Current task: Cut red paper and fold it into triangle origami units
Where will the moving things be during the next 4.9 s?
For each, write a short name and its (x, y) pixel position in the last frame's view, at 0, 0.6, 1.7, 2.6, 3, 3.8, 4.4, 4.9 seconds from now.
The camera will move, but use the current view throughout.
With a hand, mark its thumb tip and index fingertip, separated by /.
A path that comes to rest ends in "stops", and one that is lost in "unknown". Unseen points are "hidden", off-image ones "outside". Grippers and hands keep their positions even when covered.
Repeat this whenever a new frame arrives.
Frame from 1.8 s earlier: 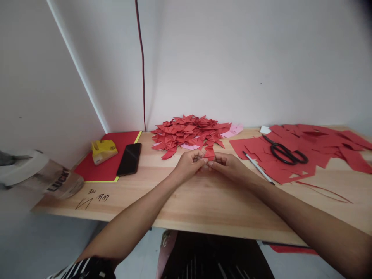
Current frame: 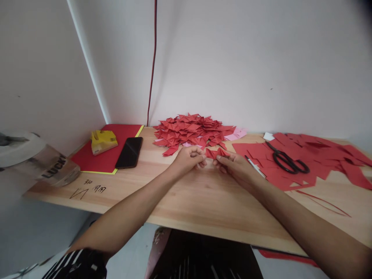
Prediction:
small folded red origami unit: (215, 154) (212, 152) (206, 149) (208, 158) (208, 159) (208, 160) (204, 159) (205, 160)
white pen with black end: (256, 167) (256, 167) hidden hidden (260, 174) (273, 136) (233, 158) (234, 160)
left hand: (208, 157)/(204, 158) (199, 148)/(196, 151) (193, 143)/(189, 145) (205, 161)/(206, 158) (203, 161)/(206, 160) (201, 161)/(206, 159) (201, 161)/(205, 162) (201, 162)/(205, 162)
right hand: (215, 156)/(216, 162) (216, 156)/(217, 163) (222, 150)/(224, 160) (223, 149)/(225, 157) (256, 161)/(252, 160) (246, 143)/(249, 143) (211, 156)/(212, 158) (211, 158)/(213, 160)

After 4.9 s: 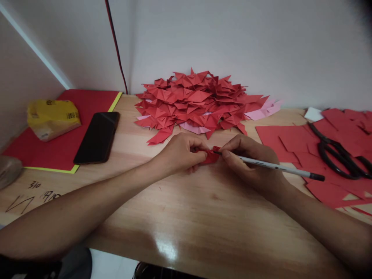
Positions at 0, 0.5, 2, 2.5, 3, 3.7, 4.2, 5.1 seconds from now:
white pen with black end: (271, 165) (267, 165) stops

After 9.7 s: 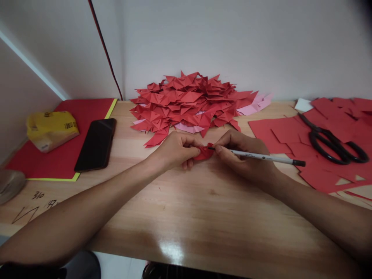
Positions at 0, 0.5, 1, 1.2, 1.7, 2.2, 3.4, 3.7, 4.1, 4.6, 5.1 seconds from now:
small folded red origami unit: (205, 153) (205, 153) (204, 153) (204, 153) (207, 151) (208, 149) (144, 72) (144, 79) (142, 86) hidden hidden
white pen with black end: (257, 156) (256, 156) (255, 156) (255, 156) (265, 153) (243, 152) (239, 146) (242, 148) (237, 146) (268, 125) (282, 115)
left hand: (199, 152)/(206, 152) (199, 153)/(208, 153) (201, 153)/(208, 153) (200, 154)/(207, 153) (198, 153)/(206, 151) (201, 151)/(204, 149) (156, 67)/(153, 62) (150, 74)/(146, 69) (140, 78)/(141, 78) (222, 145)/(239, 149) (257, 152)/(263, 143)
right hand: (218, 149)/(220, 153) (217, 149)/(219, 154) (217, 150)/(219, 154) (216, 149)/(218, 154) (229, 134)/(222, 131) (218, 140)/(212, 137) (230, 134)/(221, 133) (235, 135)/(223, 137) (226, 134)/(219, 134) (264, 115)/(249, 114) (296, 104)/(283, 106)

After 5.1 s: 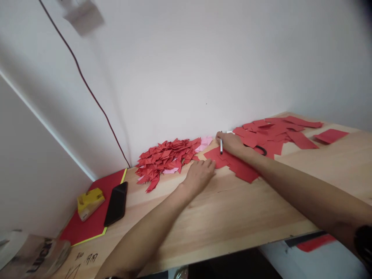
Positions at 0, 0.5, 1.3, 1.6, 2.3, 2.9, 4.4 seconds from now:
white pen with black end: (221, 145) (224, 144) (213, 149) stops
rectangular red paper sheet: (217, 158) (214, 168) (204, 205) (206, 205) (204, 202) (203, 215) (188, 183)
left hand: (211, 172)/(213, 165) (205, 178)/(206, 179) (176, 193)/(186, 193) (176, 195)/(187, 194) (176, 189)/(184, 188) (172, 195)/(182, 195) (174, 181)/(177, 182)

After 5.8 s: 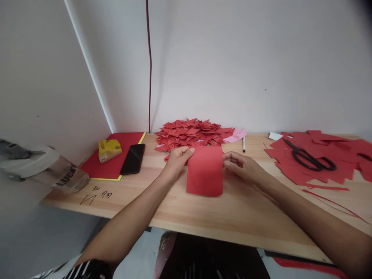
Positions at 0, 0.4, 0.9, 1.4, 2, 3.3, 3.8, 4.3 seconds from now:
rectangular red paper sheet: (205, 170) (212, 155) (212, 184) (211, 183) (208, 177) stops
left hand: (196, 149)/(192, 159) (205, 162)/(205, 161) (201, 191)/(207, 187) (206, 196)/(203, 199) (203, 186)/(201, 192) (193, 184)/(196, 187) (194, 186)/(198, 186) (191, 185)/(196, 185)
right hand: (223, 163)/(222, 164) (231, 155)/(232, 155) (228, 172)/(224, 176) (228, 176)/(226, 180) (231, 175)/(231, 181) (235, 176)/(233, 180) (215, 212)/(204, 182) (218, 216)/(213, 184)

